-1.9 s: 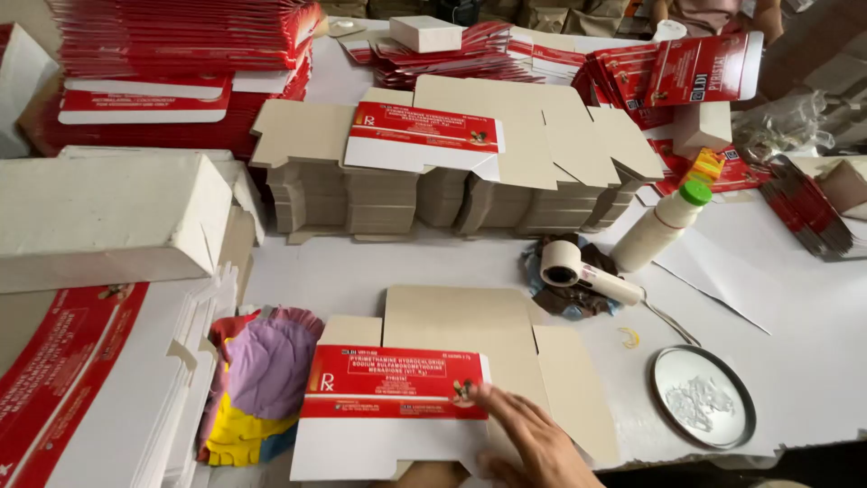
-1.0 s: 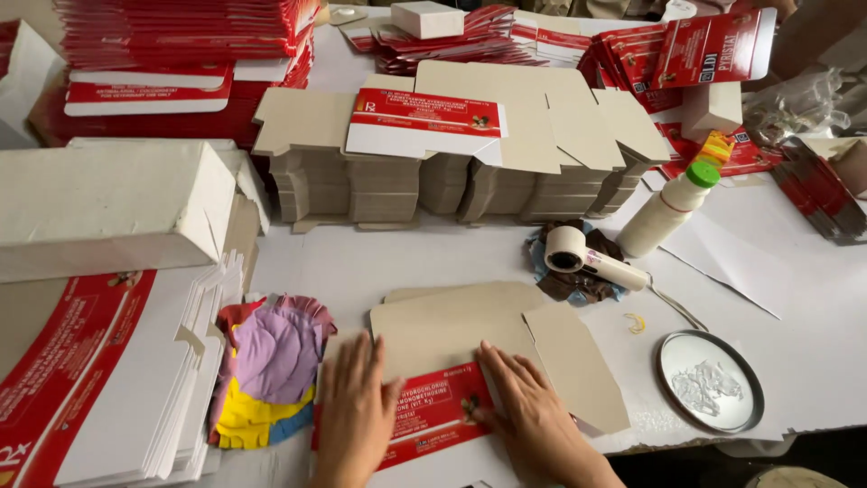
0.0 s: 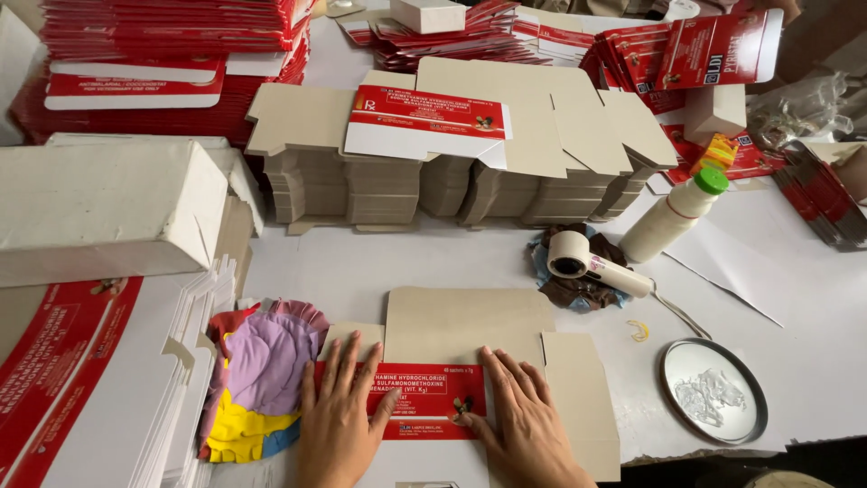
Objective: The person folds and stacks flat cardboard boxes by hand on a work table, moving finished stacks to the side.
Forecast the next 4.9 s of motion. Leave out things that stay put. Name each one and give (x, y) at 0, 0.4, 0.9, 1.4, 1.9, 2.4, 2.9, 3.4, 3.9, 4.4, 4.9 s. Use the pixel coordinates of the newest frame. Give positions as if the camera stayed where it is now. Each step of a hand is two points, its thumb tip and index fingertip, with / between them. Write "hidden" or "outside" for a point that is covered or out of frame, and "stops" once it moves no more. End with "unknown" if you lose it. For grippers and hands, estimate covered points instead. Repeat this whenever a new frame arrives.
red and white flat carton: (461, 388) (460, 387) (461, 387) (462, 386) (462, 379) (453, 371) (458, 371) (434, 378) (431, 378) (448, 377) (432, 377)
left hand: (396, 390)/(372, 343) (396, 390)/(372, 344) (397, 389)/(373, 344) (398, 389)/(373, 343) (396, 384)/(373, 339) (411, 390)/(387, 351) (430, 405)/(392, 351) (460, 367)/(455, 342) (466, 371)/(451, 352) (469, 365)/(456, 346) (454, 361)/(448, 346)
right hand: (462, 415)/(488, 344) (463, 415)/(490, 348) (461, 414)/(488, 344) (462, 413)/(489, 345) (467, 406)/(488, 341) (479, 433)/(482, 335) (482, 445)/(484, 335) (528, 413)/(549, 339) (669, 397)/(702, 358) (609, 388)/(620, 355) (485, 375)/(468, 352)

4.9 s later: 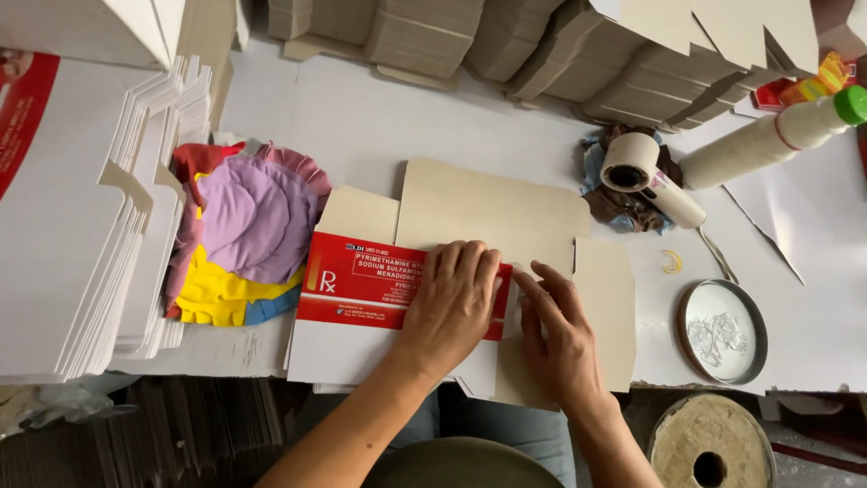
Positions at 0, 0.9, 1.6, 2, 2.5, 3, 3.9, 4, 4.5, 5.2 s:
red and white flat carton: (463, 287) (463, 285) (461, 285) (461, 287) (455, 288) (459, 291) (465, 289) (465, 291) (462, 296) (451, 301)
red and white flat carton: (664, 19) (664, 19) (664, 19) (664, 19) (664, 19) hidden hidden hidden hidden outside
left hand: (494, 276)/(491, 257) (500, 276)/(491, 259) (495, 273)/(488, 258) (491, 275)/(486, 260) (494, 280)/(491, 266) (501, 283)/(499, 266) (521, 293)/(498, 264) (520, 291)/(497, 264) (515, 311)/(513, 269) (517, 371)/(509, 281)
right hand: (528, 301)/(518, 271) (534, 353)/(517, 320) (537, 319)/(517, 280) (547, 332)/(525, 303) (610, 348)/(648, 284) (529, 317)/(547, 267) (481, 365)/(554, 260) (481, 365)/(554, 261) (505, 339)/(551, 267) (639, 32)/outside

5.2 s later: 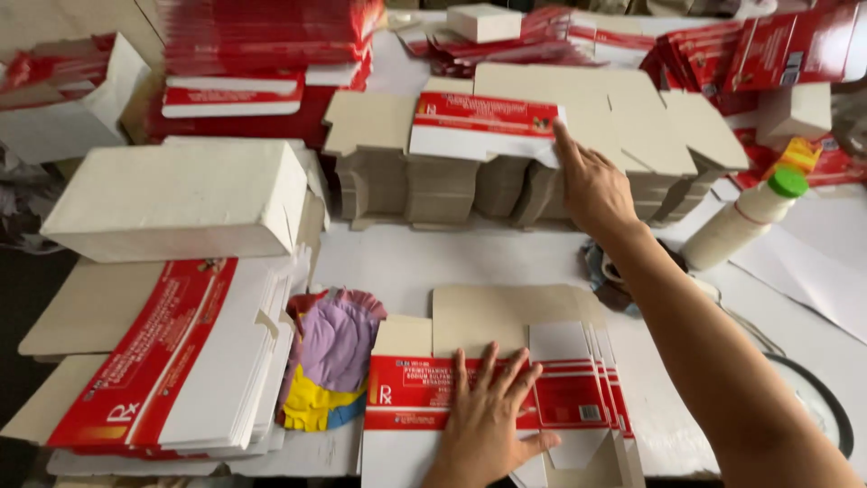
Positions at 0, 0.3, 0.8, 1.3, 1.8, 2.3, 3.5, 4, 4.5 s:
red and white flat carton: (539, 119) (524, 134) (517, 195) (493, 365) (524, 352) (528, 353) (526, 351) (502, 353) (479, 354)
left hand: (560, 446)/(532, 365) (557, 445)/(527, 364) (551, 445)/(523, 364) (483, 413)/(478, 376) (474, 396)/(445, 342) (509, 377)/(510, 337) (523, 358)/(512, 342) stops
right hand: (567, 171)/(561, 122) (571, 173)/(555, 132) (580, 230)/(573, 198) (543, 424)/(553, 360) (544, 448)/(558, 365) (529, 444)/(554, 357) (732, 403)/(773, 367) (563, 383)/(549, 357) (554, 376)/(536, 349)

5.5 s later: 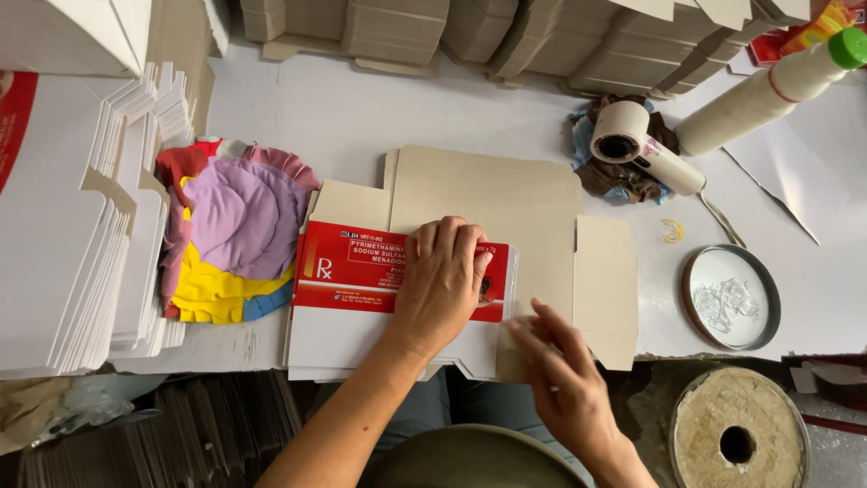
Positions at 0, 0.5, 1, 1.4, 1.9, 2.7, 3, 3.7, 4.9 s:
red and white flat carton: (465, 271) (459, 274) (450, 269) (452, 269) (451, 272) (447, 285) (440, 288) hidden hidden
red and white flat carton: (657, 8) (657, 8) hidden hidden hidden outside outside (491, 278) (498, 268)
left hand: (492, 254)/(481, 239) (488, 259)/(480, 242) (490, 258)/(482, 242) (498, 263)/(484, 243) (498, 269)/(483, 243) (516, 334)/(499, 263) (514, 332)/(497, 264) (370, 223)/(365, 178) (489, 261)/(489, 222)
right hand: (534, 353)/(520, 323) (636, 337)/(688, 268) (519, 291)/(532, 235) (483, 340)/(538, 236) (479, 345)/(537, 237) outside outside (520, 323)/(552, 255) (507, 340)/(571, 248)

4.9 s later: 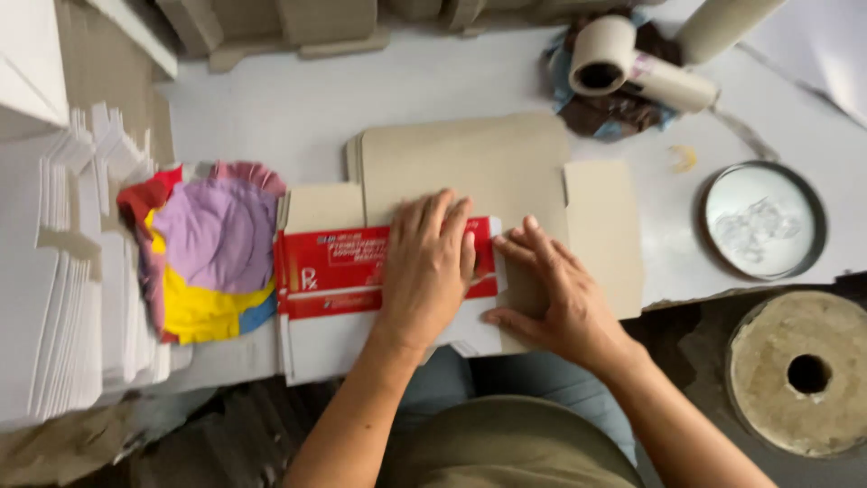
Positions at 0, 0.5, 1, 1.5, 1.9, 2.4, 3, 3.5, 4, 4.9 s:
red and white flat carton: (461, 251) (456, 248) (460, 252) (455, 250) (456, 254) (442, 249) (443, 252) (454, 257) (443, 254) (440, 254)
left hand: (459, 241)/(452, 199) (472, 233)/(463, 214) (469, 236)/(466, 211) (470, 235)/(464, 214) (472, 236)/(465, 217) (463, 236)/(455, 218) (461, 237)/(453, 221) (466, 233)/(458, 214) (456, 235)/(453, 209) (460, 230)/(453, 218)
right hand: (489, 320)/(532, 216) (508, 293)/(528, 205) (506, 268)/(495, 227) (493, 285)/(490, 236) (513, 344)/(506, 294) (710, 262)/(766, 220) (697, 252)/(760, 208) (569, 270)/(580, 236) (501, 256)/(481, 223) (518, 323)/(487, 294)

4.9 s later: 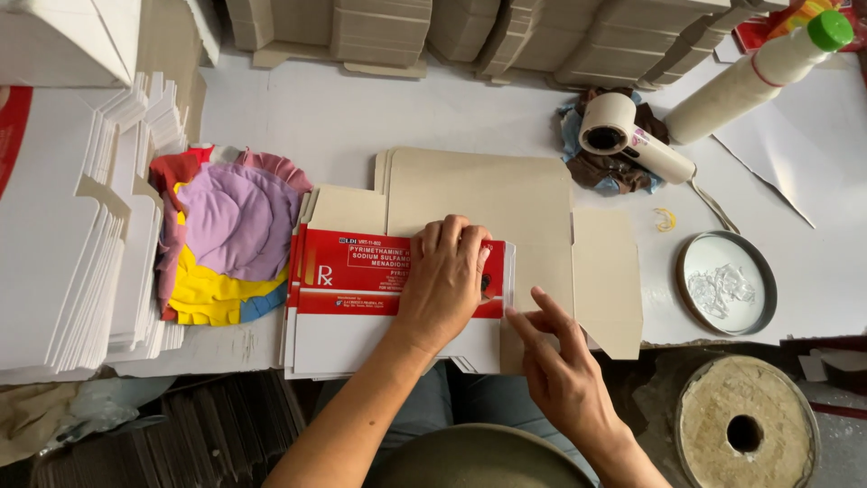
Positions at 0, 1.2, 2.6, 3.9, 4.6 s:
red and white flat carton: (467, 271) (443, 266) (449, 265) (450, 289) (447, 283)
purple, yellow and red cloth pad: (228, 236) (228, 236) (228, 236) (382, 253) (417, 317)
left hand: (489, 252)/(483, 239) (490, 253)/(484, 241) (506, 263)/(487, 244) (442, 256)/(466, 214) (501, 331)/(492, 304)
right hand: (533, 346)/(511, 313) (522, 282)/(526, 231) (483, 349)/(532, 228) (531, 298)/(539, 244) (530, 306)/(552, 248)

